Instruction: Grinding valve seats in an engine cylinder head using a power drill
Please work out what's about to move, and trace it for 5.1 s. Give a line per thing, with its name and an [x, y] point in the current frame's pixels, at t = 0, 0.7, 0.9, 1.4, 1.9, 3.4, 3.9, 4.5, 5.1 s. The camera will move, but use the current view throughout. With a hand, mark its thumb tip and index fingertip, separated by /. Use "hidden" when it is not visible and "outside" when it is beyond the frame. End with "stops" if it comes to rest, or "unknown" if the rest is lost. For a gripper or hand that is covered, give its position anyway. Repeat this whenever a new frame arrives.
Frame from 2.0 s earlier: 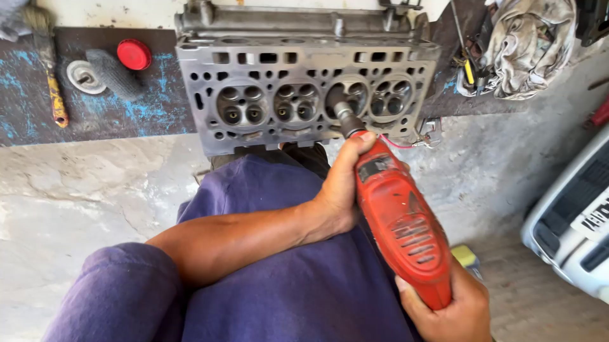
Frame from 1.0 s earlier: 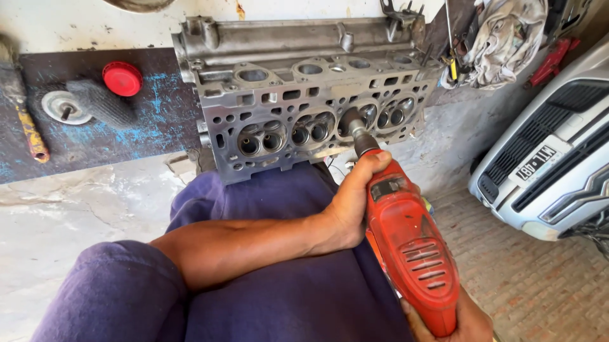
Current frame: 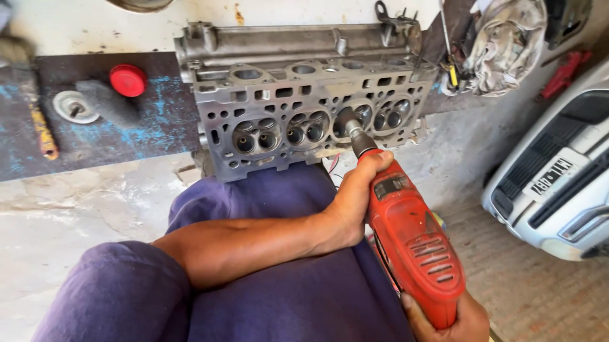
red power drill with rotary attachment: [407, 228] [401, 247] [388, 249] [379, 239] [358, 245] [332, 253] [322, 250] [313, 251] [313, 246]
left hand: [387, 156]/[391, 181] [386, 179]/[400, 200] [366, 180]/[379, 202] [356, 172]/[368, 193] [332, 177]/[343, 197] [320, 182]/[345, 210] [309, 168]/[342, 206] [305, 172]/[325, 205] [305, 167]/[330, 200]
right hand: [406, 297]/[424, 273] [404, 312]/[409, 301] [394, 312]/[409, 284] [384, 303]/[405, 270] [373, 311]/[391, 278] [330, 326]/[358, 269] [326, 326]/[358, 270] [321, 313]/[344, 262] [317, 314]/[344, 262]

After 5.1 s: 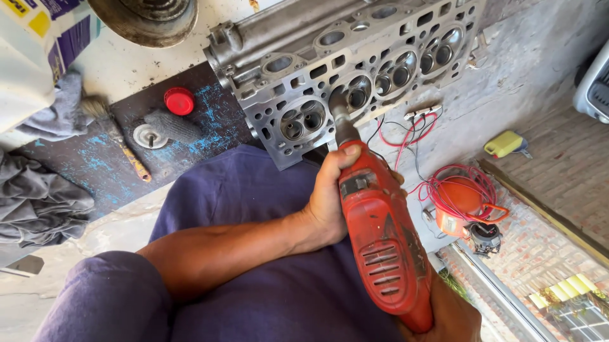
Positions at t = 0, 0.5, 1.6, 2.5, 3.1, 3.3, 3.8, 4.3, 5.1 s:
red power drill with rotary attachment: [379, 223] [383, 225] [389, 225] [413, 210] [425, 202] [426, 201] [427, 199] [432, 200] [425, 184]
left hand: [355, 151]/[386, 175] [358, 153]/[391, 181] [365, 155]/[388, 180] [391, 146]/[405, 174] [405, 144]/[417, 167] [406, 144]/[418, 167] [403, 142]/[417, 162] [414, 141]/[426, 165] [432, 152]/[425, 164]
right hand: [395, 282]/[411, 234] [405, 291]/[414, 239] [395, 293]/[413, 251] [426, 271]/[436, 236] [435, 260]/[445, 224] [437, 259]/[447, 220] [440, 257]/[447, 227] [442, 259]/[451, 220] [418, 231]/[422, 219]

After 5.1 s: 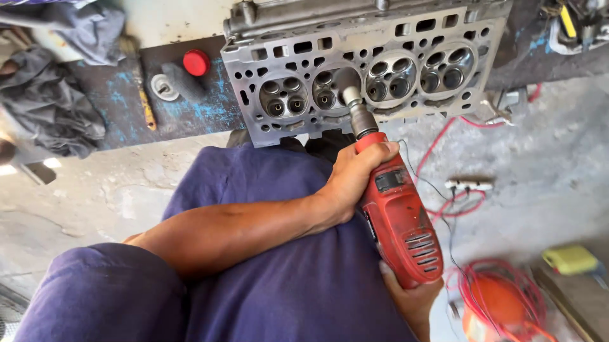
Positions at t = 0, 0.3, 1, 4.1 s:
red power drill with rotary attachment: [394, 199] [373, 196] [346, 184] [376, 205]
left hand: [394, 148]/[387, 164] [380, 161]/[373, 170] [374, 157]/[364, 158] [397, 165]/[387, 170]
right hand: [382, 262]/[391, 250] [358, 246]/[374, 240] [308, 251]/[316, 250] unknown

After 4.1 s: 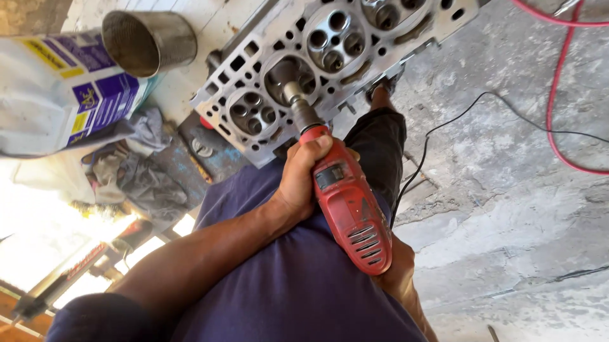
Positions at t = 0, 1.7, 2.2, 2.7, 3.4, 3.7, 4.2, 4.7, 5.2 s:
red power drill with rotary attachment: [343, 192] [353, 192] [364, 174] [369, 156] [376, 166] [369, 163] [368, 167] [366, 174] [359, 179]
left hand: [341, 138]/[349, 147] [348, 134]/[357, 149] [310, 102]/[333, 120] [288, 85]/[312, 106] [281, 86]/[310, 109] [278, 86]/[304, 111] [277, 91]/[306, 117] [271, 104]/[305, 119] [266, 114]/[293, 131]

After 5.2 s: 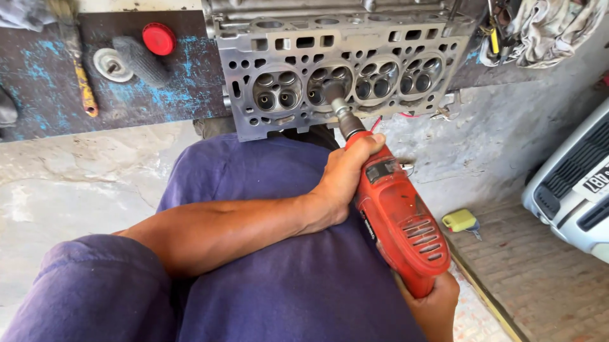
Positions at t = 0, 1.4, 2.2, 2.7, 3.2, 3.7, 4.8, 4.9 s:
red power drill with rotary attachment: [395, 203] [402, 199] [404, 195] [406, 194] [398, 195] [378, 197] [363, 205] [354, 205]
left hand: [380, 141]/[384, 160] [386, 137]/[389, 159] [389, 132]/[389, 154] [390, 134]/[395, 145] [383, 134]/[388, 148] [359, 140]/[359, 156] [347, 140]/[373, 165] [339, 138]/[365, 164]
right hand: [396, 272]/[410, 267] [400, 262]/[413, 257] [403, 261]/[416, 253] [401, 259]/[411, 252] [399, 258]/[412, 250] [386, 260]/[402, 264] [375, 267]/[396, 239] [361, 266]/[390, 236]

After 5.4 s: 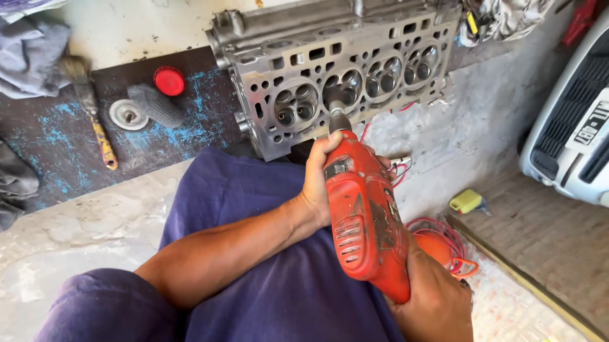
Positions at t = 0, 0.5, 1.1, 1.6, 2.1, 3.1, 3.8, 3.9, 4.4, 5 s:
red power drill with rotary attachment: [362, 201] [373, 209] [358, 207] [352, 197] [352, 196] [375, 192] [373, 199] [371, 199] [405, 203] [453, 179]
left hand: [337, 133]/[369, 159] [353, 144]/[382, 166] [347, 136]/[369, 163] [342, 127]/[362, 154] [343, 122]/[361, 154] [368, 120]/[383, 152] [358, 128]/[377, 158] [356, 129]/[371, 157] [414, 166]/[403, 170] [449, 145]/[422, 137]
right hand: [374, 266]/[406, 229] [387, 276]/[412, 238] [376, 261]/[392, 236] [377, 260]/[389, 230] [369, 264]/[384, 231] [379, 262]/[405, 222] [390, 272]/[405, 226] [381, 273]/[402, 217] [397, 255]/[406, 237] [460, 227]/[452, 204]

